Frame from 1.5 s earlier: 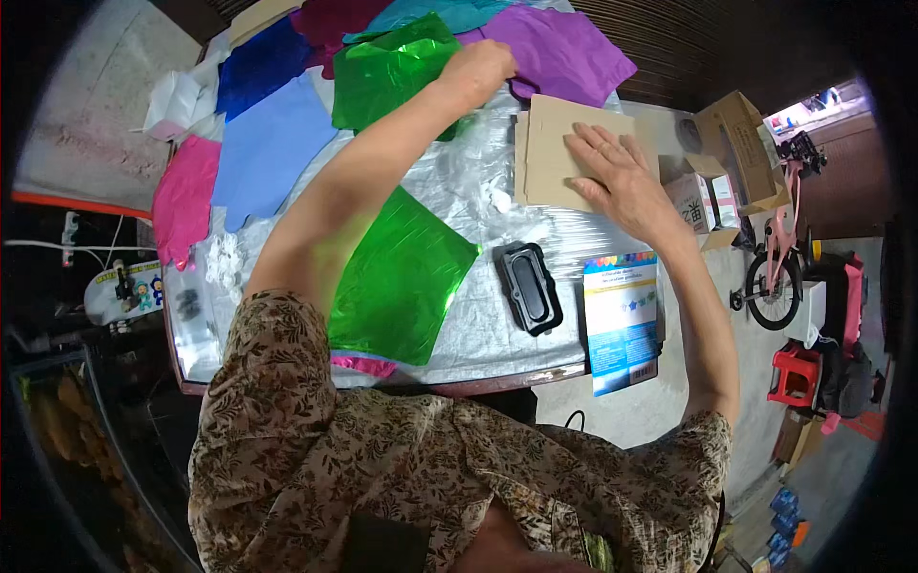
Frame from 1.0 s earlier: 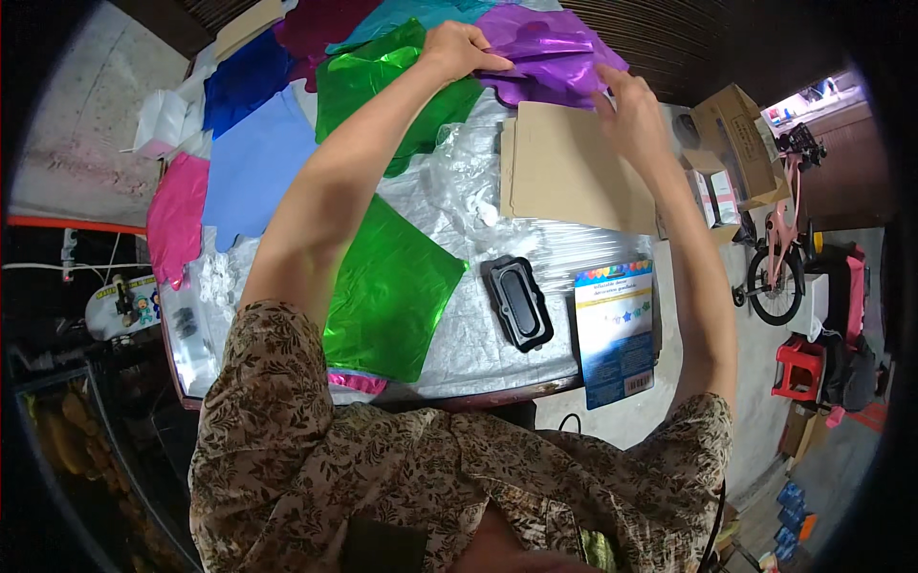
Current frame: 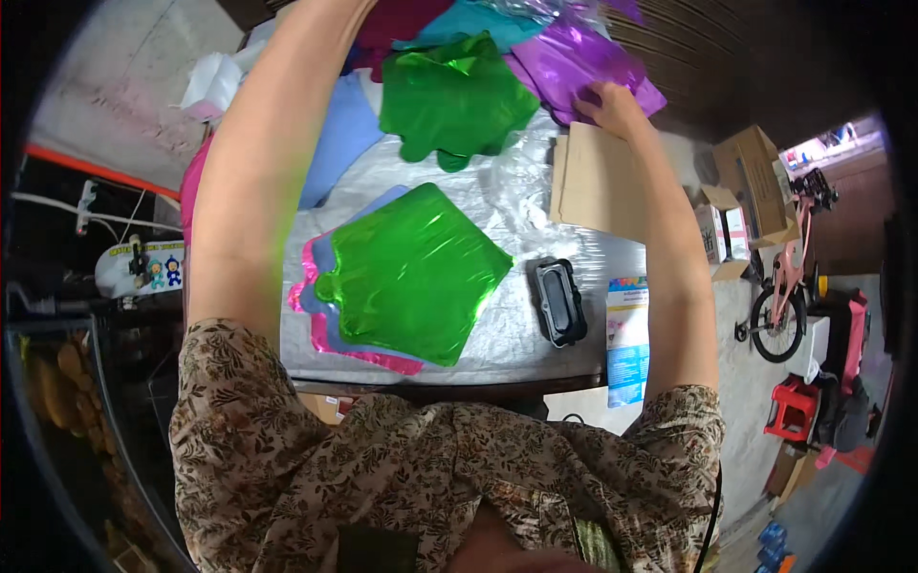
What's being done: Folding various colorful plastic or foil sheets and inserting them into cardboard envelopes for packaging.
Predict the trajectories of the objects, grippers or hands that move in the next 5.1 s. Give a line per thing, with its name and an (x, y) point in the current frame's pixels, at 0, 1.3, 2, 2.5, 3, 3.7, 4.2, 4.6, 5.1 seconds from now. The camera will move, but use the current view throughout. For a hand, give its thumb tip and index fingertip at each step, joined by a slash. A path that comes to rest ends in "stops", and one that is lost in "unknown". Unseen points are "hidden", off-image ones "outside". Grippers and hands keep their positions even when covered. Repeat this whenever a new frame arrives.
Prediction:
purple foil sheet: (620, 7) (482, 240) (373, 255) stops
dark blue foil sheet: hidden hidden (318, 50) (329, 40) (334, 52) (348, 66) (374, 94) (437, 179) (457, 252)
left hand: outside (296, 303)/(293, 287) (365, 56)/(363, 53) (356, 47)/(349, 53) (331, 27)/(330, 26) outside (331, 154)/(320, 143) (345, 266)/(356, 252) (351, 274)/(313, 255)
right hand: (579, 106)/(588, 90) (537, 293)/(545, 288) (454, 255)/(435, 208) (397, 76)/(377, 57) (358, 55)/(356, 43) (340, 66)/(348, 50) outside/(368, 53) (497, 189)/(504, 173) (505, 268)/(507, 254)

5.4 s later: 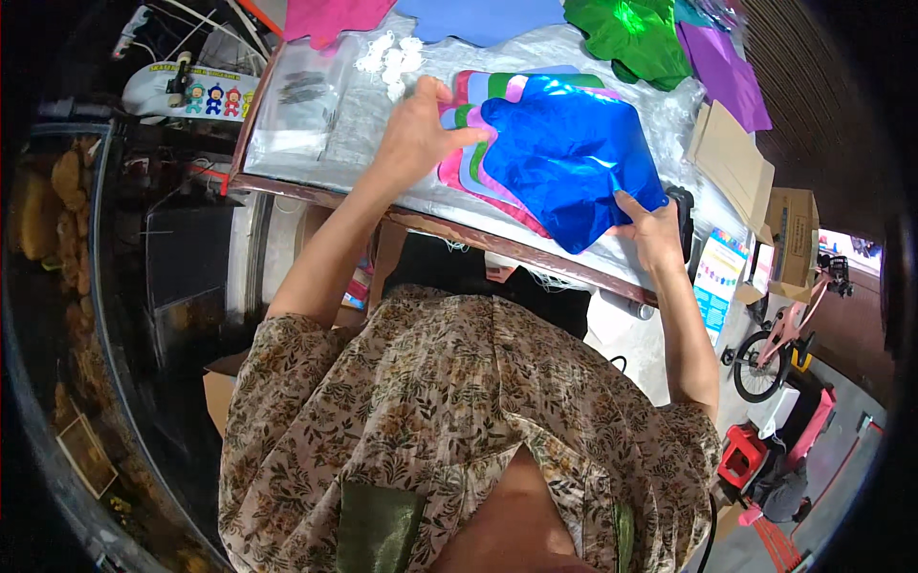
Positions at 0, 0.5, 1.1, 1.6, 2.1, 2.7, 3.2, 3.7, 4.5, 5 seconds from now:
dark blue foil sheet: (571, 160) (564, 151) (556, 177) stops
magenta foil sheet: outside outside outside outside outside outside outside outside (613, 128) (575, 169)
left hand: (482, 133)/(444, 101) (458, 121)/(435, 87) (459, 54)/(452, 35) outside outside outside outside unknown
right hand: (616, 191)/(614, 182) (613, 181)/(610, 173) (604, 205)/(617, 161) (651, 174)/(649, 115) (689, 77)/(678, 32) outside outside outside (670, 145)/(662, 136) (627, 198)/(623, 205)

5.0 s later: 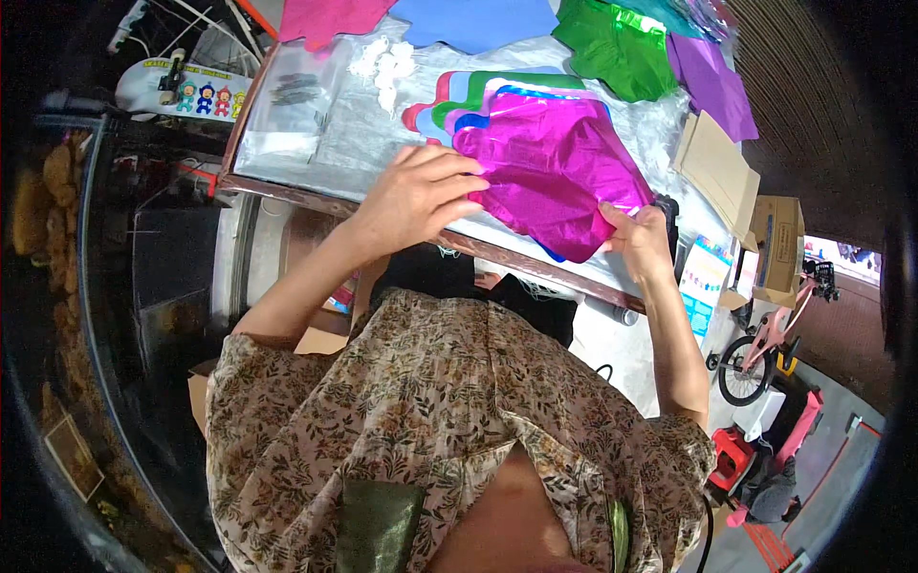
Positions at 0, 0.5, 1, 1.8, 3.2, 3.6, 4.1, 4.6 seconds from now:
teal foil sheet: (663, 14) (663, 14) (663, 14) (654, 4) hidden outside (610, 118) (580, 132)
left hand: (470, 201)/(476, 184) (483, 204)/(490, 183) outside outside outside outside (529, 168)/(550, 166) (513, 170)/(512, 144)
right hand: (604, 197)/(599, 205) (581, 245)/(589, 197) (682, 153)/(687, 110) (629, 58)/(632, 35) (604, 7)/outside (729, 15)/outside (666, 138)/(642, 151) (634, 183)/(632, 186)

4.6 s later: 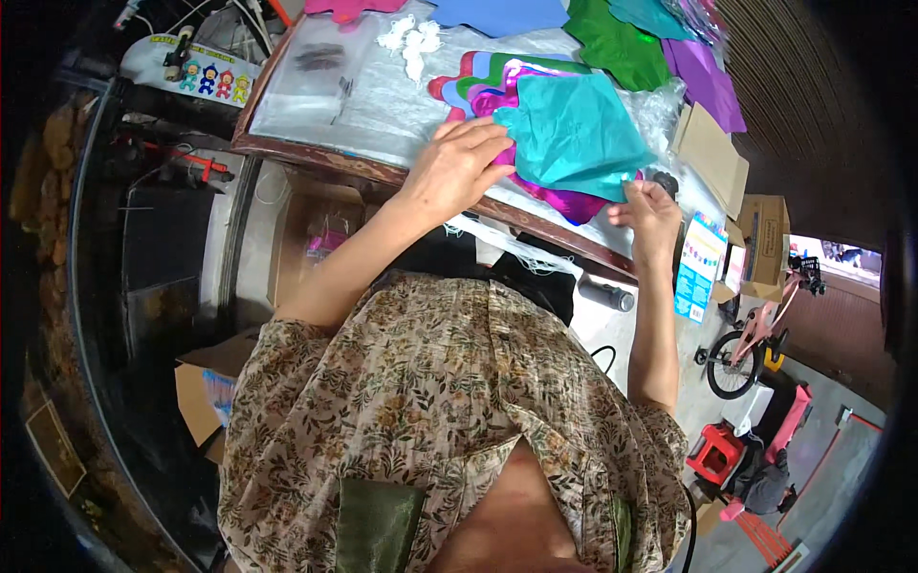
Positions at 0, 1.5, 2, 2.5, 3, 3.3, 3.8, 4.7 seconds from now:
dark blue foil sheet: (496, 100) (496, 100) (496, 100) (496, 100) (614, 101) (605, 103) (596, 80) hidden
magenta foil sheet: (562, 198) (562, 198) (562, 198) (562, 198) (585, 202) (586, 196) (544, 180) (522, 170)
teal foil sheet: (577, 132) (578, 146) (572, 147) (545, 123) (539, 118) (527, 121) (534, 110) (523, 109)
pink foil sheet: (448, 83) (448, 83) (448, 83) (448, 83) (478, 121) hidden hidden hidden
left hand: (508, 171)/(507, 144) (449, 112)/(463, 97) (433, 101)/(451, 74) (400, 77)/(426, 51) (435, 102)/(462, 56) (438, 108)/(464, 61) (446, 106)/(470, 59) (442, 97)/(464, 56)
right hand: (629, 183)/(626, 186) (616, 214)/(618, 217) (634, 210)/(637, 173) (598, 185)/(591, 147) (610, 163)/(614, 109) (609, 181)/(610, 122) (605, 154)/(613, 104) (610, 142)/(614, 107)

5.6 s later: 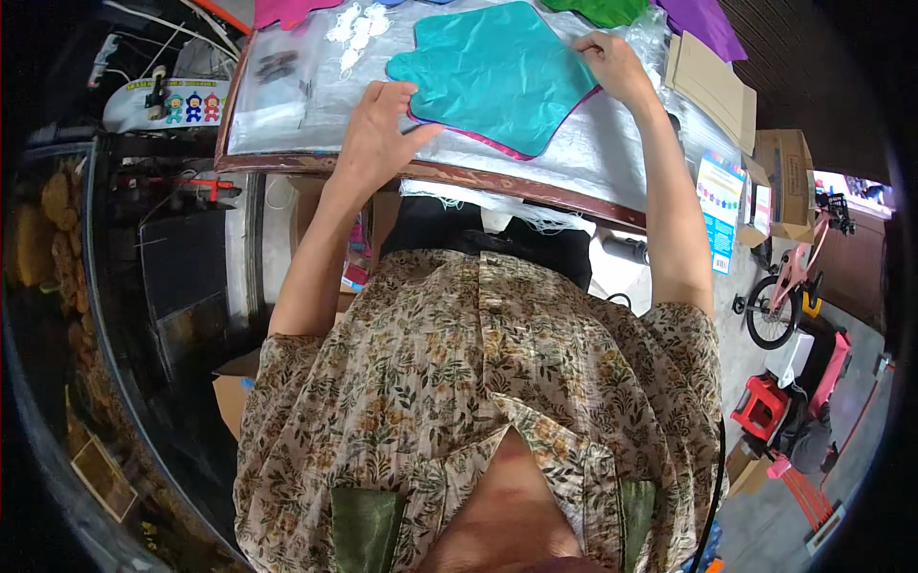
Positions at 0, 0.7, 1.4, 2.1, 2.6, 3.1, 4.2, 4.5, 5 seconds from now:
left hand: (434, 126)/(415, 87) (392, 103)/(409, 73) (403, 82)/(421, 45) (405, 83)/(423, 45) (412, 105)/(417, 62) (425, 126)/(416, 98) stops
right hand: (590, 53)/(580, 46) (604, 96)/(594, 60) (603, 97)/(598, 65) (583, 66)/(582, 52) (596, 79)/(593, 58) (597, 95)/(589, 65) (583, 54)/(577, 47) (573, 46)/(567, 45) (575, 46)/(570, 40)

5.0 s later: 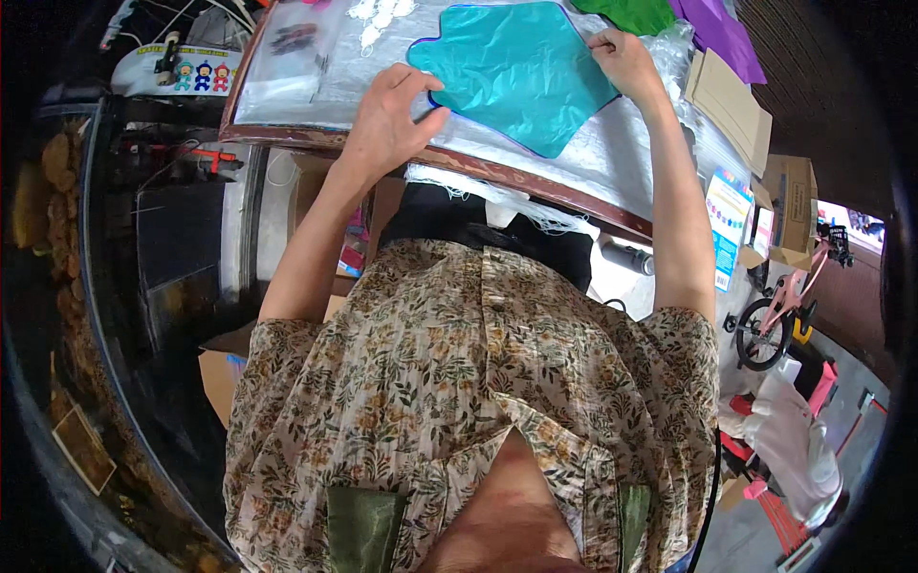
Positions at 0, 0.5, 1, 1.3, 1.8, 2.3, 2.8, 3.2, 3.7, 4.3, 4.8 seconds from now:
teal foil sheet: (516, 74) (513, 77) (514, 75) (515, 74) (510, 77) (519, 72) (512, 56) (516, 41) (507, 32) (502, 25) (508, 31)
pink foil sheet: hidden hidden hidden hidden hidden hidden hidden (516, 86) (503, 78) (502, 71) (498, 78)
left hand: (439, 112)/(434, 89) (424, 72)/(432, 34) (419, 71)/(434, 35) (418, 74)/(436, 39) (432, 103)/(454, 76) (451, 106)/(450, 94) (443, 87)/(437, 71) (450, 84)/(437, 71) (445, 72)/(426, 76) (444, 68)/(425, 71) (435, 69)/(421, 55)
right hand: (596, 49)/(592, 43) (619, 105)/(617, 64) (617, 104)/(616, 72) (617, 103)/(615, 70) (595, 113)/(571, 87) (589, 133)/(569, 107) (582, 124)/(581, 109) (580, 118)/(584, 111) (571, 101)/(585, 106) (558, 97)/(579, 73) (526, 153)/(559, 90)

